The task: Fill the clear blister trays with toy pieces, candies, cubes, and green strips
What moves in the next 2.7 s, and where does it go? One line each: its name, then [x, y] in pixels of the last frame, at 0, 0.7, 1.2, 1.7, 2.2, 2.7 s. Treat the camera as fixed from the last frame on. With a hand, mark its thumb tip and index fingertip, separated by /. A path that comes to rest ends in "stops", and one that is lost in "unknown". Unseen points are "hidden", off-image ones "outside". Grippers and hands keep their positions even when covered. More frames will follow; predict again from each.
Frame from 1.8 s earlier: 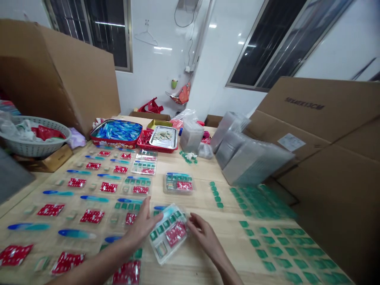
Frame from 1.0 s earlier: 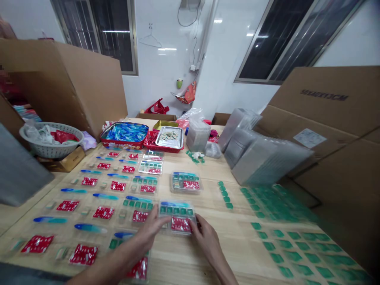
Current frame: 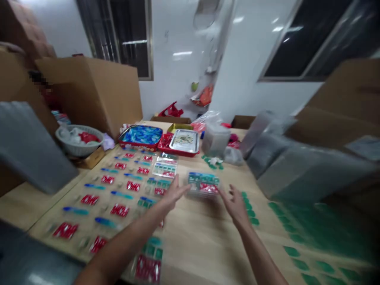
filled clear blister tray: [148, 260] [132, 261] [130, 221] [145, 222] [146, 199] [158, 185]
left hand: [189, 185]/[180, 175] [132, 262]/[133, 237] [137, 218]/[132, 201] [151, 226]/[141, 208] [137, 200]/[141, 191] [150, 180]/[147, 179]
right hand: [221, 190]/[227, 185] [164, 263]/[166, 246] [162, 228]/[167, 211] [172, 225]/[174, 214] [169, 205]/[172, 194] [171, 190]/[173, 183]

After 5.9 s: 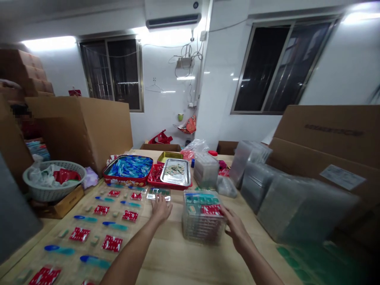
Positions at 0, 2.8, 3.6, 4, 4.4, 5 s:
stack of filled blister trays: [203, 216] [202, 208] [198, 197] stops
blister tray with blue toy and red candy: [89, 276] [89, 276] [89, 276] [89, 276] [94, 282] [159, 277]
blister tray with blue toy and red candy: [45, 268] [45, 268] [45, 268] [45, 268] [41, 274] outside
right hand: [220, 204]/[217, 206] [218, 194]/[211, 201] [214, 198]/[225, 193] outside outside outside

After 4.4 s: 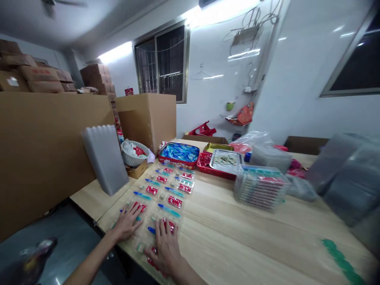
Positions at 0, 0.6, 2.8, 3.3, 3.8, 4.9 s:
blister tray with blue toy and red candy: [154, 252] [218, 276] outside stops
blister tray with blue toy and red candy: [167, 221] [220, 237] [249, 243] stops
blister tray with blue toy and red candy: [121, 226] [147, 247] [216, 222] stops
blister tray with blue toy and red candy: [137, 205] [154, 218] hidden hidden hidden [202, 220]
clear strip of green pieces: hidden hidden outside outside outside [251, 233]
left hand: [142, 221]/[144, 208] [163, 242]/[162, 224] unknown
right hand: [146, 251]/[155, 221] [209, 276]/[208, 238] outside outside outside [272, 239]/[274, 244]

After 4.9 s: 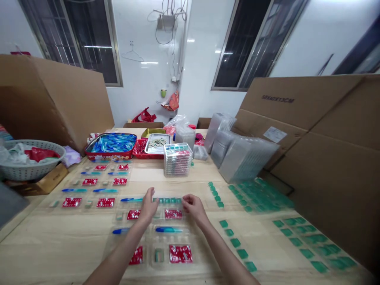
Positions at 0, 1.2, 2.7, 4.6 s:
clear strip of green pieces: [237, 245] [240, 263] [175, 234] [169, 235]
clear strip of green pieces: [216, 194] [216, 194] [216, 194] [159, 239]
left hand: [157, 198]/[155, 188] outside [175, 261]/[171, 233] [131, 252]/[138, 236]
right hand: [180, 199]/[182, 201] outside [193, 239]/[192, 241] [174, 242]/[173, 224]

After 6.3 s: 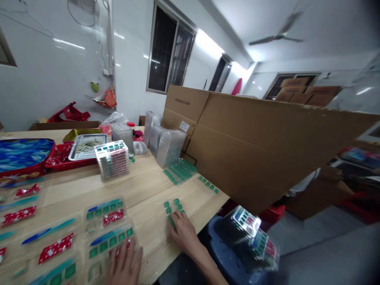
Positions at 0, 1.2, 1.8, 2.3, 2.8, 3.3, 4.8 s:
blister tray with blue toy and red candy: [111, 249] [111, 249] [111, 249] [111, 249] [111, 249] [111, 249] [104, 235]
blister tray with blue toy and red candy: [50, 276] [50, 276] [50, 276] [50, 276] [50, 276] outside [106, 230]
blister tray with blue toy and red candy: [49, 244] [49, 244] [49, 244] [49, 244] [49, 234] outside [104, 227]
clear strip of green pieces: [170, 215] [131, 221] [32, 243] [42, 240] [38, 231] outside [104, 221]
clear strip of green pieces: [179, 208] [149, 227] stops
left hand: [146, 278]/[145, 250] [133, 238]/[135, 215] [2, 269]/[0, 260] [14, 267]/[15, 259] [7, 266]/[4, 254] outside [86, 244]/[76, 231]
right hand: [173, 222]/[169, 216] [149, 203]/[146, 195] [68, 216]/[66, 218] [73, 218]/[77, 218] [69, 214]/[71, 201] [64, 277]/[60, 259] [122, 220]/[125, 199]

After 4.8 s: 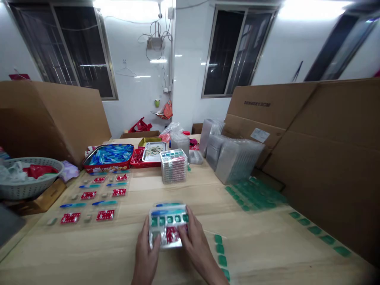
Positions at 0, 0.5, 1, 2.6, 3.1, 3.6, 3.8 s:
blister tray with blue toy and red candy: [168, 207] [170, 211] [180, 190] [179, 193] stops
blister tray with blue toy and red candy: [168, 225] [170, 206] [179, 186] stops
blister tray with blue toy and red candy: [102, 212] [102, 212] [102, 212] [144, 262] [130, 272] stops
clear strip of green pieces: [169, 219] [170, 201] [180, 183] stops
clear strip of green pieces: [221, 257] [221, 257] hidden [207, 281] [213, 283] [181, 269] [151, 258]
left hand: [156, 233]/[148, 218] [163, 210]/[155, 199] [175, 192]/[166, 183] outside/[181, 251] outside [171, 282]/[174, 266] [136, 248]/[137, 234]
right hand: [183, 226]/[186, 207] [180, 204]/[183, 193] [183, 183]/[190, 177] outside unknown

